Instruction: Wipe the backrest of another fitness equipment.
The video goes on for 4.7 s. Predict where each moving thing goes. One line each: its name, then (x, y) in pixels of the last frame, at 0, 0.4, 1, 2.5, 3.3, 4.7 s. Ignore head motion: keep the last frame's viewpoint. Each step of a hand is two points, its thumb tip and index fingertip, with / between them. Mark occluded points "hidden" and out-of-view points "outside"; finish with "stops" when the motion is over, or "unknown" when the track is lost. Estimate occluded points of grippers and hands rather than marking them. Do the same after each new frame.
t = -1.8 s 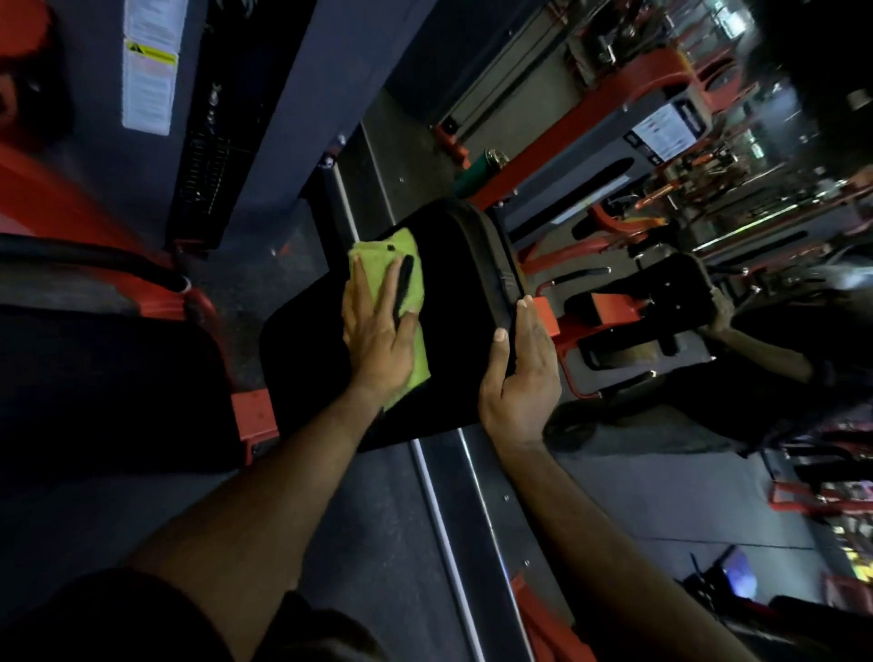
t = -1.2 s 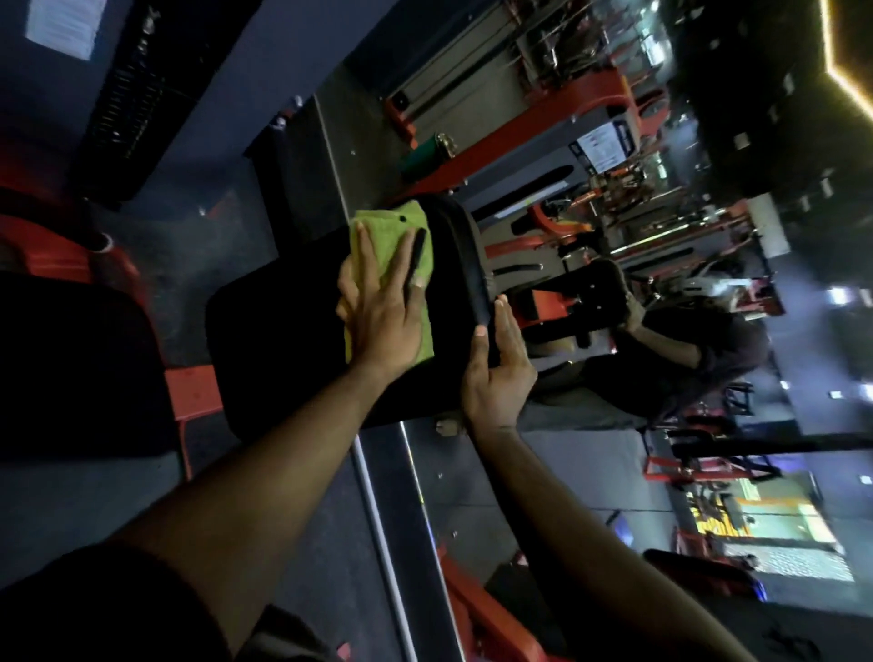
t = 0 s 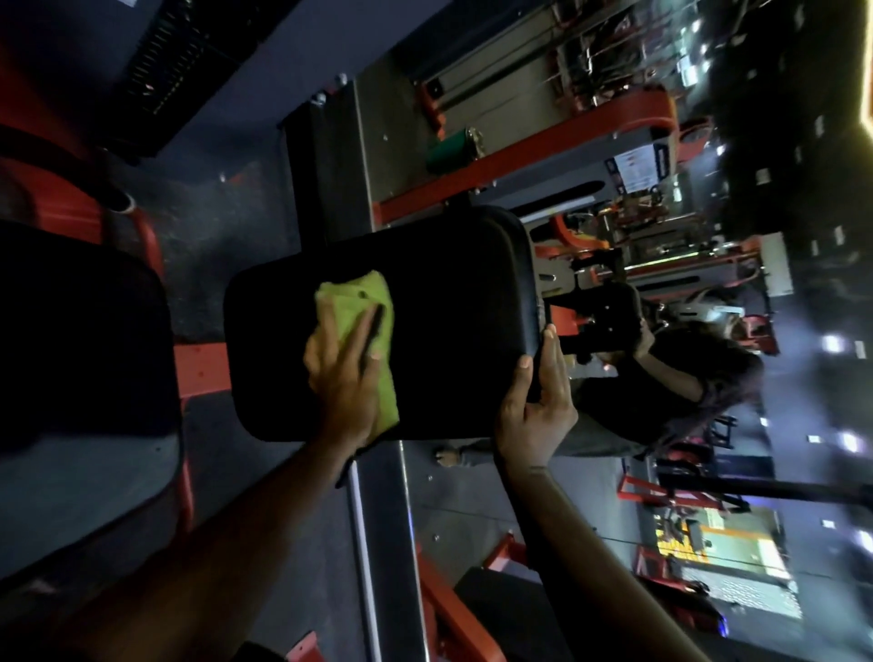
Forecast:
green and grey towel: (360, 344) (337, 352) (331, 345) (273, 319) (271, 386) (238, 373)
left hand: (375, 346)/(367, 309) (357, 356)/(348, 316) (355, 342)/(348, 306) (279, 308)/(266, 278) (271, 365)/(258, 340) (221, 349)/(202, 342)
right hand: (529, 358)/(548, 331) (466, 350)/(483, 300) (441, 360)/(450, 309) (438, 365)/(441, 328) (431, 371)/(433, 343) (439, 383)/(419, 351)

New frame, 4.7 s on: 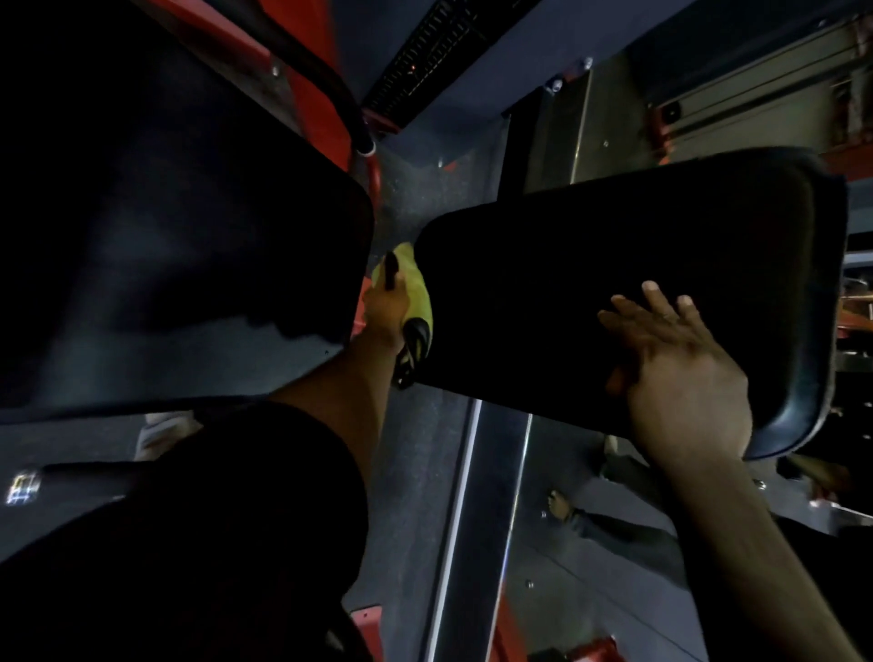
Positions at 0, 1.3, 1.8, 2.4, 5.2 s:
green and grey towel: (409, 306) (810, 401) (773, 344) (751, 216) hidden
left hand: (404, 276)/(390, 268) (707, 327)/(760, 379) (639, 273)/(617, 227) (594, 252)/(575, 209) (389, 313)/(389, 332)
right hand: (633, 361)/(619, 313) (695, 413)/(755, 352) (769, 305)/(846, 271) (748, 144)/(794, 136) unknown

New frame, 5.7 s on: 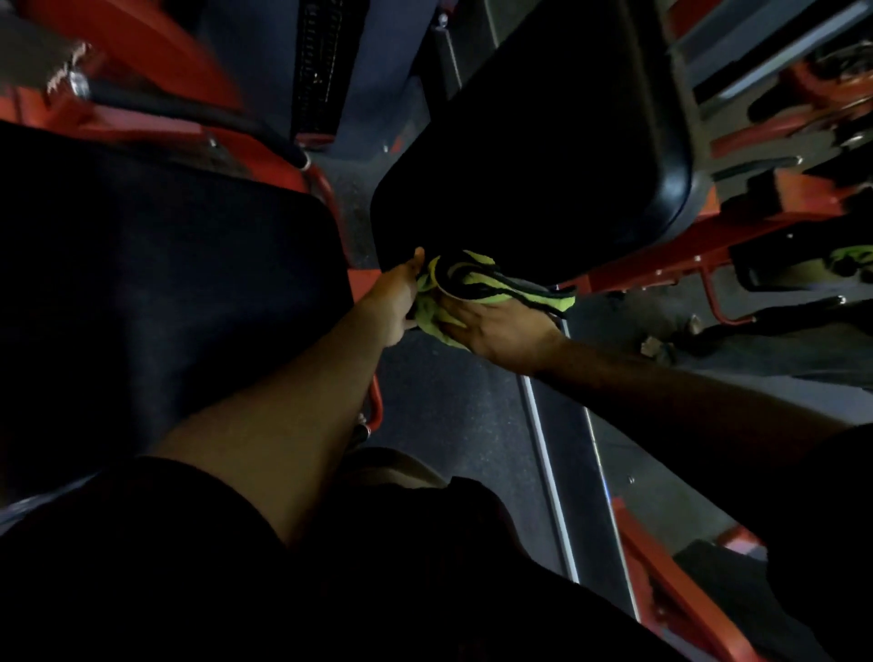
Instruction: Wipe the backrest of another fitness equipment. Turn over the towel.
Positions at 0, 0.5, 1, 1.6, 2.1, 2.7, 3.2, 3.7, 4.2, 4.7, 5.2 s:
green and grey towel: (477, 289) (595, 250) (758, 135) (657, 115) (330, 127) hidden hidden hidden hidden hidden hidden
left hand: (422, 250)/(437, 266) (513, 210)/(523, 236) (635, 67)/(628, 109) (638, 29)/outside unknown
right hand: (476, 323)/(438, 304) (562, 276)/(536, 250) (729, 186)/(755, 92) (713, 83)/(648, 25) unknown

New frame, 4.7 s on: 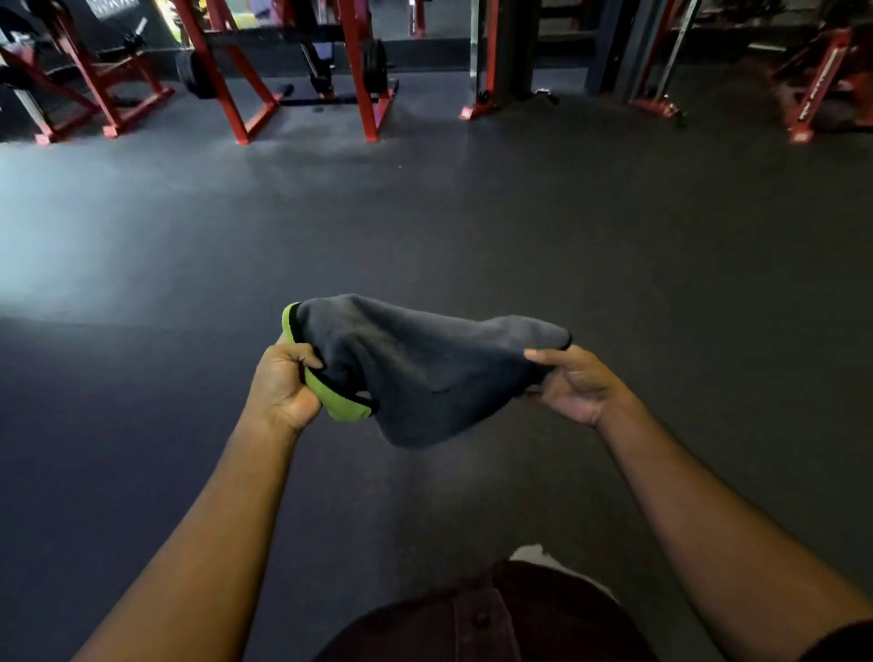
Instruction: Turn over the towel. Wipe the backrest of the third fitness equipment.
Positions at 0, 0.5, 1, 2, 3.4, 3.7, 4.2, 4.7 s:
green and grey towel: (416, 366) (437, 216) (427, 165) (413, 58) outside outside outside outside
left hand: (327, 354)/(328, 313) (360, 220)/(366, 217) (356, 171)/(363, 162) (398, 56)/(400, 53) outside outside outside outside
right hand: (514, 364)/(507, 338) (506, 189)/(509, 156) (480, 130)/(470, 115) (412, 39)/(415, 40) outside outside outside outside

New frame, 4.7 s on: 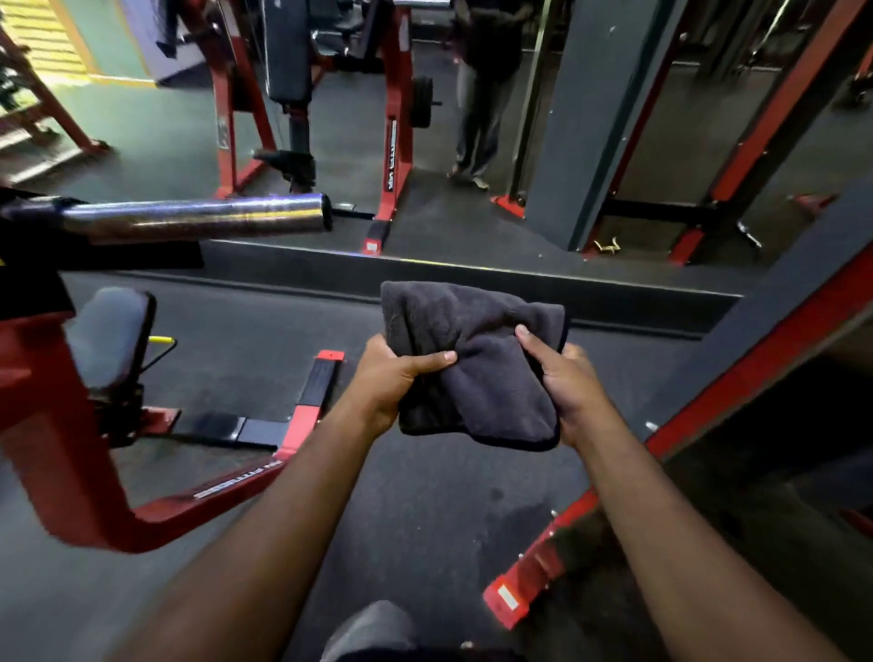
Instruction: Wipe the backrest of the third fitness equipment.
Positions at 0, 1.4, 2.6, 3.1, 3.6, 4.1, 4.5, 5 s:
green and grey towel: (477, 362) (311, 166) (55, 130) outside outside outside outside outside
left hand: (452, 361)/(435, 338) (302, 165)/(283, 171) (55, 132)/(35, 126) outside outside outside outside outside
right hand: (515, 332)/(507, 341) (314, 143)/(314, 151) (60, 125)/(47, 124) outside outside outside outside outside

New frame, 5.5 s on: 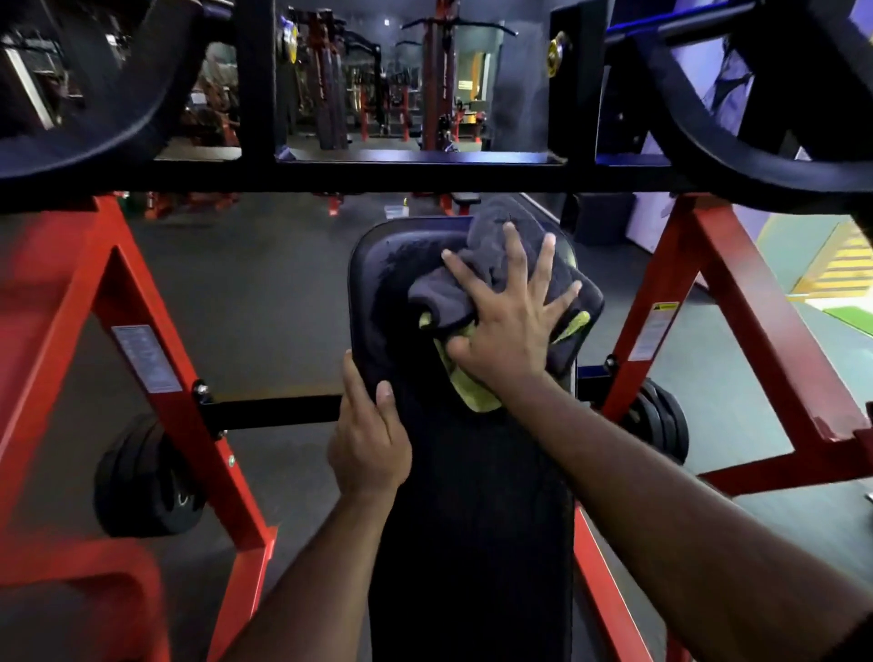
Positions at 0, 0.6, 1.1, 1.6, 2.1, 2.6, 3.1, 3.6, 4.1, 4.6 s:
green and grey towel: (502, 293) (425, 265) (416, 303) (443, 347) (509, 382) (482, 352) (465, 352) (449, 381) (452, 388) (411, 380)
left hand: (387, 381)/(348, 354) (377, 390)/(345, 360) (376, 391)/(347, 370) (374, 395)/(350, 371) (376, 397)/(345, 369) (367, 411)/(349, 382) (366, 416)/(348, 385) (363, 420)/(350, 387) (365, 420)/(358, 402) (374, 445)/(380, 451)
right hand: (439, 324)/(443, 240) (379, 290)/(377, 229) (385, 358)/(362, 310) (448, 384)/(423, 321) (495, 407)/(476, 351) (442, 378)/(424, 314) (443, 402)/(409, 345) (439, 411)/(395, 362) (445, 429)/(397, 390) (386, 434)/(363, 375)

